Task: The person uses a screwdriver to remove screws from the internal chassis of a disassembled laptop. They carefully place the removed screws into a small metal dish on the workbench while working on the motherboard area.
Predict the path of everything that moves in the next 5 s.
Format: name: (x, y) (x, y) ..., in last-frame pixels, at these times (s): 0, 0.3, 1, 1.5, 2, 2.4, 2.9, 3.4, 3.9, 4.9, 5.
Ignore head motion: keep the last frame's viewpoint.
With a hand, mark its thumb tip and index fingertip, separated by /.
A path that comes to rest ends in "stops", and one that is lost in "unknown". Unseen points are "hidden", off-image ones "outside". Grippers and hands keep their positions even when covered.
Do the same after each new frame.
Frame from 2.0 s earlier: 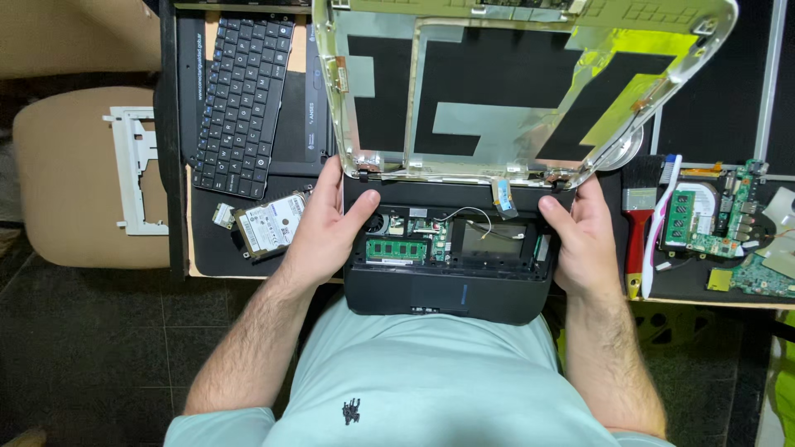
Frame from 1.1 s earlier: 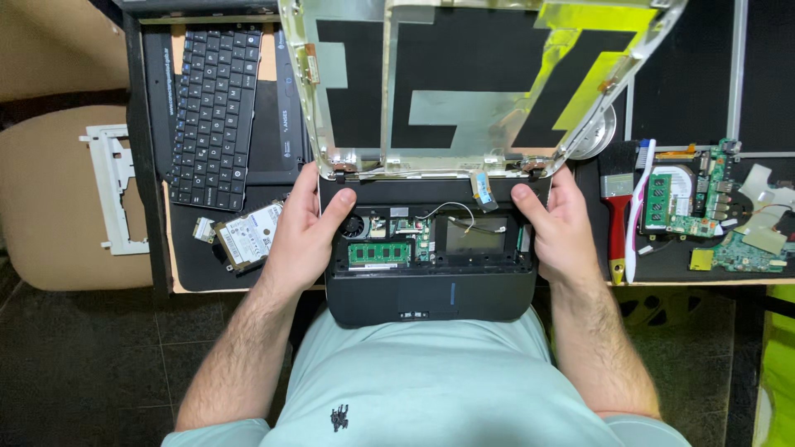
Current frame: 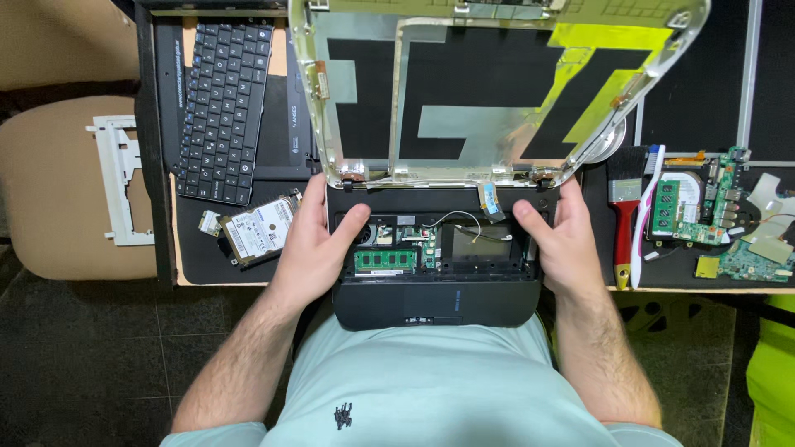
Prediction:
open disassembled laptop: (440, 201) (441, 209) (444, 210) (439, 179) (437, 172) (437, 171) (436, 157) stops
left hand: (363, 202)/(356, 170) (340, 269)/(358, 239) (377, 324)/(360, 246) (372, 287)/(360, 253) (371, 285)/(357, 248) (349, 276)/(362, 255) (372, 288)/(347, 250) (379, 289)/(380, 283) (382, 291)/(390, 286) stops
right hand: (522, 199)/(543, 154) (546, 248)/(538, 208) (530, 300)/(537, 236) (517, 283)/(527, 236) (503, 288)/(524, 233) (521, 277)/(506, 262) (493, 293)/(514, 254) (474, 292)/(462, 291) (479, 242)/(483, 233) (438, 223)/(433, 225) (442, 212)/(438, 212)

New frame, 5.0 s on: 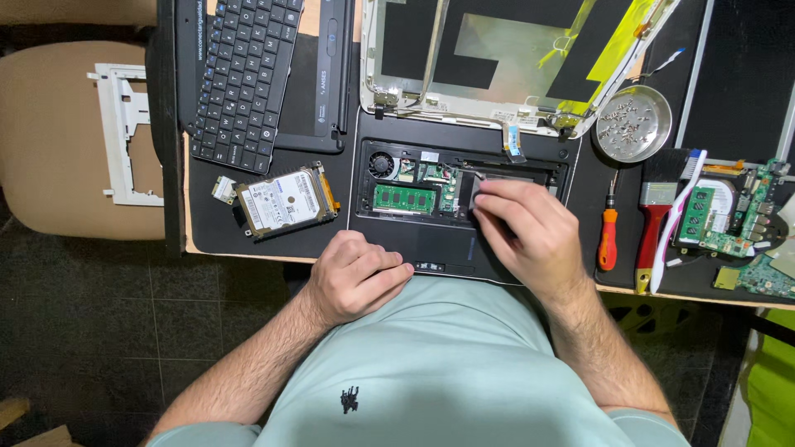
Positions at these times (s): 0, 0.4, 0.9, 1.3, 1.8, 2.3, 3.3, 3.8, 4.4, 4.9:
orange-handled screwdriver: (609, 223) (609, 223) (609, 223) (609, 223) (609, 223) (609, 223) (609, 223) (603, 227) (505, 189) (500, 183)
left hand: (409, 274)/(410, 271) (433, 252)/(432, 232) (462, 218)/(447, 171) (467, 229)/(448, 171) (467, 237)/(452, 170) (465, 229)/(445, 172) (469, 185)/(464, 181) (446, 178)/(448, 173) (442, 177)/(448, 174) (444, 178)/(439, 171)
right hand: (476, 200)/(473, 200) (479, 197)/(475, 196) (492, 184)/(500, 154) (476, 185)/(467, 182) (468, 189)/(462, 181) (494, 187)/(483, 186) (542, 214)/(540, 196) (605, 236)/(615, 223) (507, 189)/(495, 175) (499, 182)/(490, 169)

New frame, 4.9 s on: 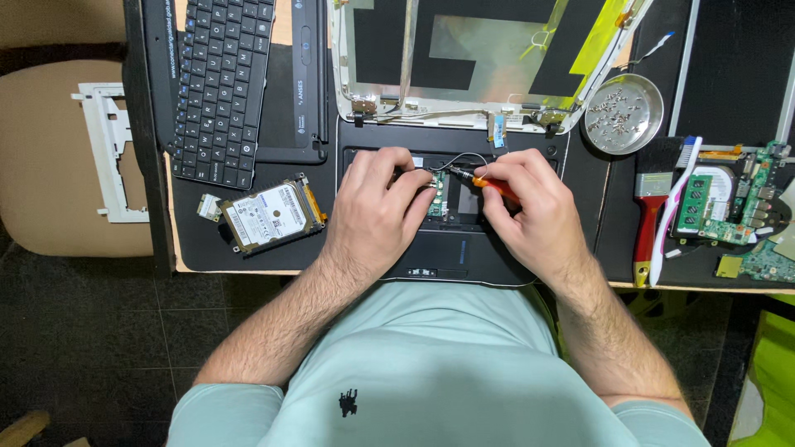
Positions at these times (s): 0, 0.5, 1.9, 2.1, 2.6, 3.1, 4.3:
orange-handled screwdriver: (489, 185) (493, 185) (474, 194) (471, 191) (471, 195) (518, 201) (502, 193)
left hand: (431, 184)/(425, 178) (436, 195)/(428, 181) (430, 193)/(423, 174) (429, 193)/(421, 173) (430, 196)/(430, 178) (429, 194)/(433, 181) (437, 201)/(437, 177)
right hand: (489, 184)/(479, 172) (489, 184)/(481, 173) (467, 191)/(465, 181) (464, 190)/(461, 178) (463, 195)/(463, 180) (507, 206)/(509, 186) (483, 197)/(487, 175)

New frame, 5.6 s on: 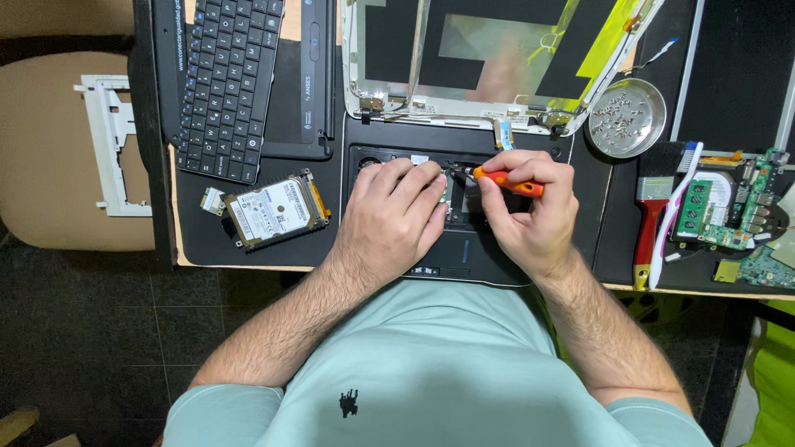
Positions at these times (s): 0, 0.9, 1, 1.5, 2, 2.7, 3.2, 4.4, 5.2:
orange-handled screwdriver: (499, 179) (496, 186) (496, 184) (497, 185) (494, 184) (489, 189) (490, 188) (555, 209) (571, 199)
left hand: (446, 201)/(443, 181) (447, 202)/(442, 181) (447, 202)/(443, 182) (446, 202)/(443, 181) (447, 203)/(439, 179) (448, 199)/(439, 172) (448, 201)/(439, 173) (478, 205)/(470, 190) (474, 189)/(468, 184)
right hand: (481, 178)/(510, 179) (479, 183)/(507, 190) (478, 180)/(506, 187) (479, 181)/(509, 187) (477, 178)/(505, 187) (471, 186)/(498, 197) (473, 184)/(498, 195) (543, 200)/(587, 201) (558, 187)/(603, 181)

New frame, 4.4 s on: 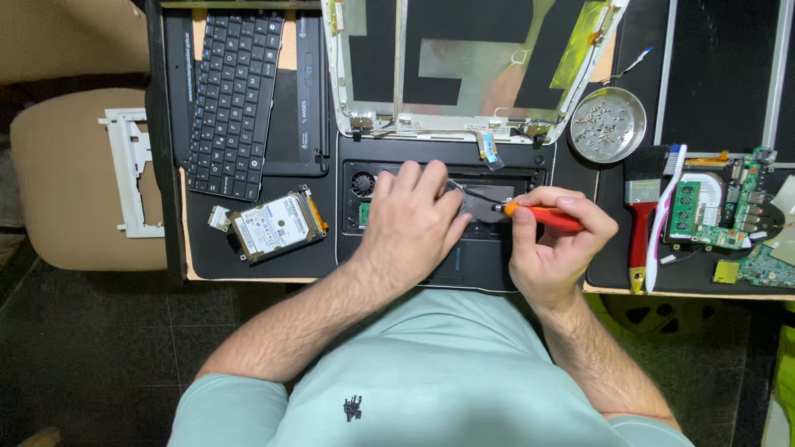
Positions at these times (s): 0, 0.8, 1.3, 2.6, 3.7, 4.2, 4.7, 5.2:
orange-handled screwdriver: (535, 214) (550, 204) (550, 202) (533, 206) (477, 224) (451, 218) (449, 204) (479, 231)
left hand: (465, 214)/(456, 200) (459, 198)/(454, 194) (466, 202)/(455, 201) (416, 204)/(409, 206) (409, 177)/(403, 188) (407, 187)/(402, 190) (411, 183)/(403, 185) (396, 206)/(391, 197)
right hand: (523, 206)/(564, 205) (537, 193)/(579, 186) (536, 191)/(578, 181) (518, 199)/(556, 184) (468, 234)/(485, 227) (448, 213)/(440, 199) (442, 207)/(444, 193) (465, 228)/(454, 216)

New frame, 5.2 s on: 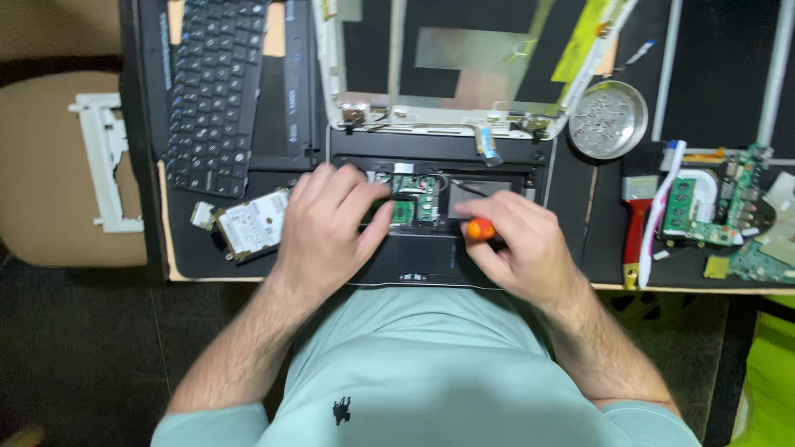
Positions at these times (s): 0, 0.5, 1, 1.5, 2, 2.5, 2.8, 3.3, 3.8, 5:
orange-handled screwdriver: (477, 228) (591, 172) (577, 221) (576, 255) (553, 282) (625, 276) (660, 247) (639, 225) (618, 219) (500, 199)
round metal dish of screws: (607, 119) (608, 117) (582, 178) (581, 212) stops
left hand: (391, 202)/(386, 193) (387, 254)/(379, 249) (388, 252)/(377, 250) (409, 272)/(388, 254) (412, 279)/(390, 261) (404, 259)/(373, 253) (409, 243)/(365, 201) (430, 256)/(381, 186) (421, 252)/(379, 191) (435, 216)/(419, 198)
right hand: (462, 225)/(452, 213) (577, 170)/(586, 156) (564, 216)/(566, 215) (558, 255)/(561, 246) (531, 277)/(535, 262) (600, 265)/(572, 272) (654, 239)/(643, 222) (626, 213)/(658, 214) (600, 207)/(635, 210) (474, 197)/(519, 182)

